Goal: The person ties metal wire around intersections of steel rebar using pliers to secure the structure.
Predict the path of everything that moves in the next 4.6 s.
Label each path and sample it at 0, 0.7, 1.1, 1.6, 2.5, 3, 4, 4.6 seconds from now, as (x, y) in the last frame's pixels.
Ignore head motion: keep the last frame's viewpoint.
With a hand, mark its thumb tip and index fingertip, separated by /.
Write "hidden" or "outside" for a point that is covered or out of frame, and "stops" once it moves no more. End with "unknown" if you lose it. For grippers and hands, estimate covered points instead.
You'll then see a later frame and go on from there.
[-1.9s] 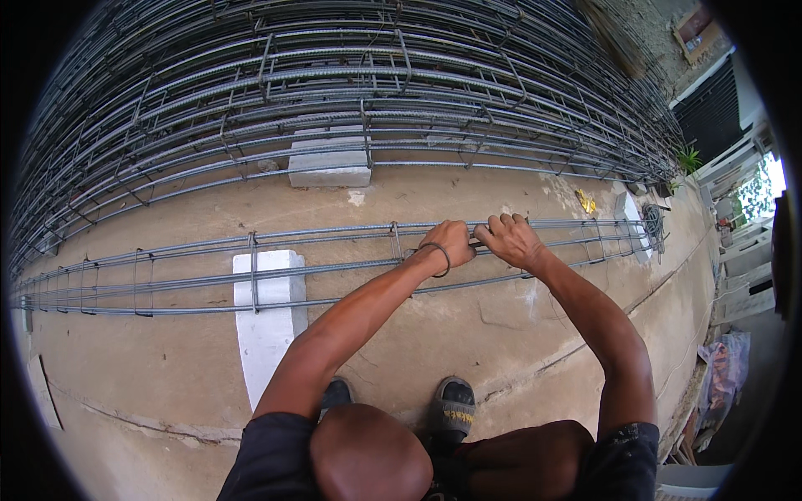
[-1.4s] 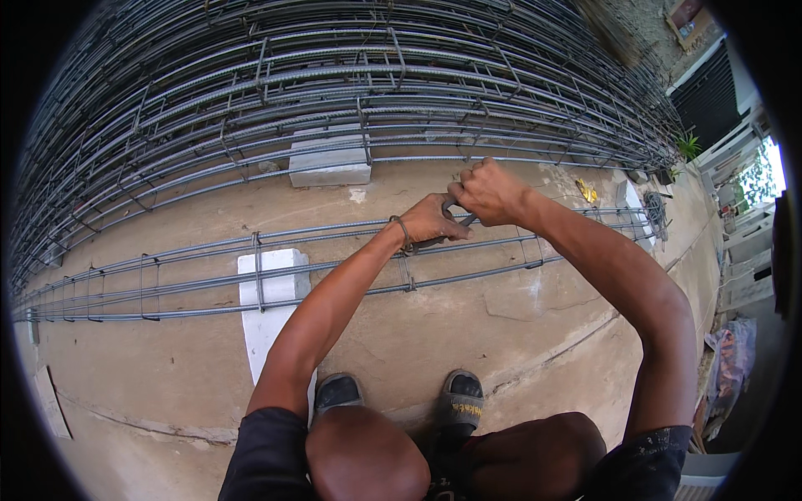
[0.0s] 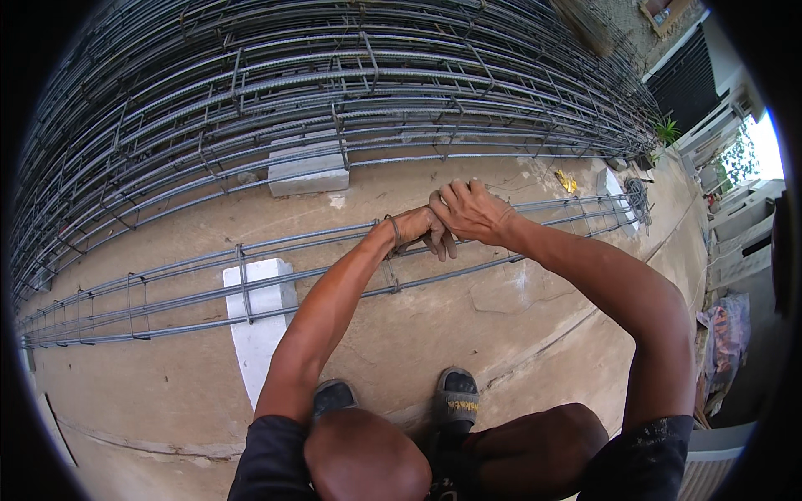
metal pliers with yellow bands: (441, 228) (437, 288) (431, 286) (433, 273) (444, 270) (447, 242) (372, 328) (318, 314)
thin tie wire: hidden (509, 342) (501, 340) (510, 325) (535, 311) hidden hidden hidden
left hand: (436, 240)/(453, 242) (390, 222)/(401, 194) (374, 260)/(389, 240) (386, 268)/(391, 244) (435, 274)/(441, 248) (431, 249)/(440, 231) (352, 279)/(382, 289) (302, 269)/(344, 264)
right hand: (453, 220)/(444, 196) (455, 310)/(437, 323) (448, 310)/(431, 306) (459, 294)/(433, 285) (436, 263)/(441, 279) (470, 252)/(474, 237) (420, 397)/(405, 382) (409, 361)/(400, 362)

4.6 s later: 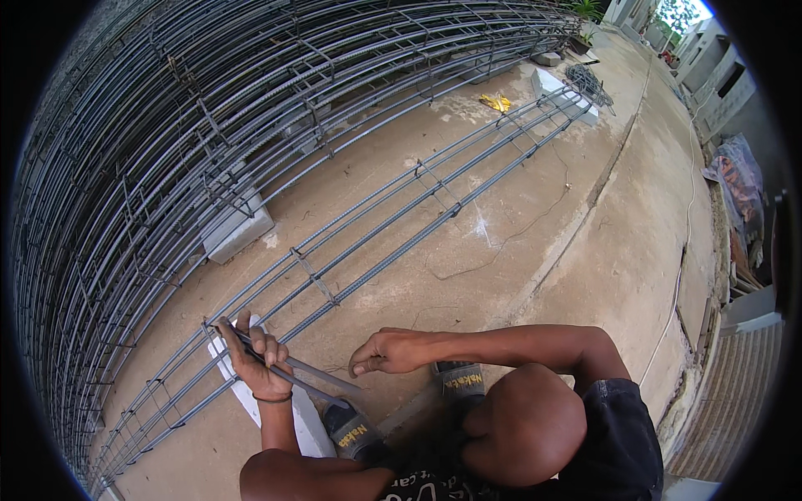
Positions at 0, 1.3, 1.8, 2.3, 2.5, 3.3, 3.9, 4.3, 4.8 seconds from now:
metal pliers with yellow bands: (266, 357) outside (296, 434) (262, 411) (267, 417) stops
thin tie wire: hidden (154, 367) (128, 305) (182, 298) (151, 284) (169, 311) (444, 372) (255, 394) (215, 402)
left hand: (221, 334)/(249, 315) outside (310, 425)/(306, 421) (289, 401)/(285, 393) (230, 358)/(227, 358) (237, 343)/(225, 356) (238, 343)/(226, 356) (231, 349)/(224, 358) (170, 349)/(197, 339)
right hand: (355, 370)/(354, 371) (170, 369)/(173, 374) (136, 310)/(146, 315) (193, 299)/(195, 296) (163, 299)/(172, 303) (184, 359)/(184, 334) (466, 433)/(459, 421) (310, 459)/(296, 445) (282, 452)/(271, 440)

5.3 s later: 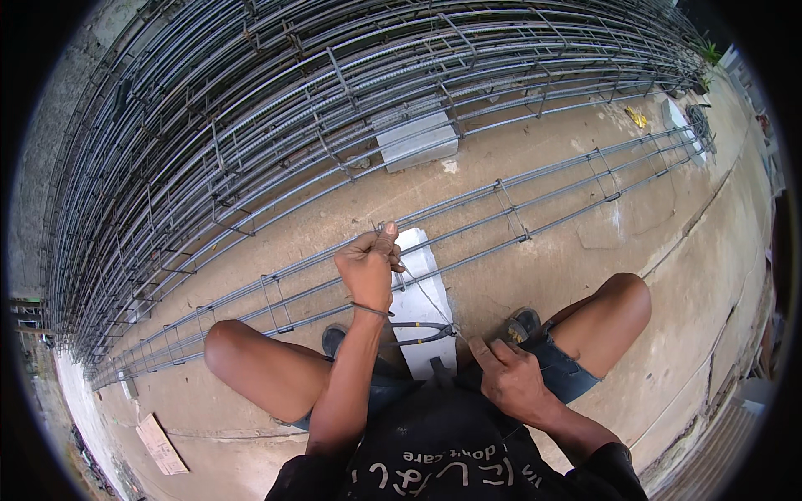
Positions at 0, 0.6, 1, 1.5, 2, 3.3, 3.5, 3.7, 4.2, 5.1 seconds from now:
thin tie wire: (429, 298) (392, 237) (454, 287) (424, 267) (436, 269) (402, 261) (398, 260) (399, 260) (395, 254) (389, 255)
left hand: (391, 224)/(397, 241) (297, 203)/(313, 208) (455, 278)/(460, 288) (417, 253)/(416, 260) (429, 268)/(428, 269) (389, 238)/(381, 233) (393, 239)/(384, 233) (393, 235)/(388, 235) (384, 241)/(388, 243) (392, 279)/(387, 276)
right hand: (486, 362)/(472, 341) (487, 277)/(467, 252) (454, 302)/(451, 289) (432, 272)/(434, 274) (442, 270)/(446, 274) (414, 270)/(414, 268) (412, 270)/(411, 266) (409, 272)/(410, 272) (402, 252)/(404, 255) (394, 244)/(401, 250)

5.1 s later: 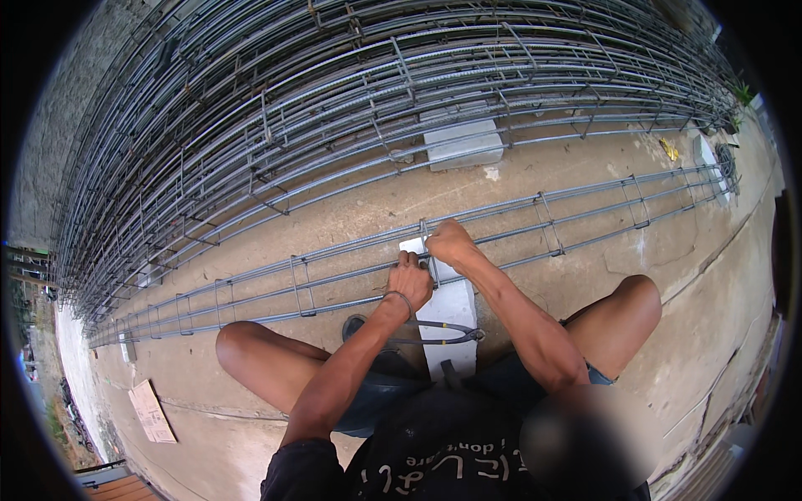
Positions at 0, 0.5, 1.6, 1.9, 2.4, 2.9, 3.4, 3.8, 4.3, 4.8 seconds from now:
thin tie wire: (424, 253) (423, 246) (424, 239) (421, 236) (428, 246) (428, 252) (427, 246) (433, 249) (428, 239) (451, 292)
left hand: (422, 277)/(417, 274) (420, 255)/(416, 239) (416, 239)/(409, 227) (409, 233)/(404, 224) (419, 247)/(420, 246) (421, 246)/(422, 248) (420, 243)/(423, 243) (427, 246)/(425, 246) (428, 251)/(429, 248) (416, 252)/(411, 247)
right hand: (431, 243)/(437, 250) (427, 244)/(435, 246) (428, 241)/(439, 250) (433, 236)/(442, 237) (435, 246)/(444, 248) (437, 259)/(441, 255) (434, 260)/(435, 255) (441, 247)/(443, 253) (425, 230)/(432, 231) (398, 275)/(405, 256)

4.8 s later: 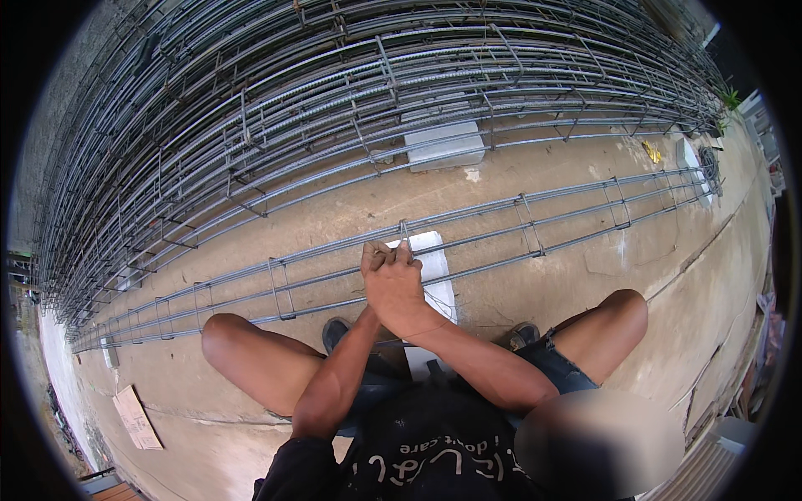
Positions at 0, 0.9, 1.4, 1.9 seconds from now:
thin tie wire: (432, 296) (402, 255) (424, 232) (411, 223)
left hand: (397, 256)/(392, 251) (390, 249)/(388, 250) (429, 260)/(425, 255) (399, 236)/(400, 232)
right hand: (379, 279)/(386, 259) (415, 256)/(420, 256) (427, 238)/(442, 241) (437, 240)/(429, 221)

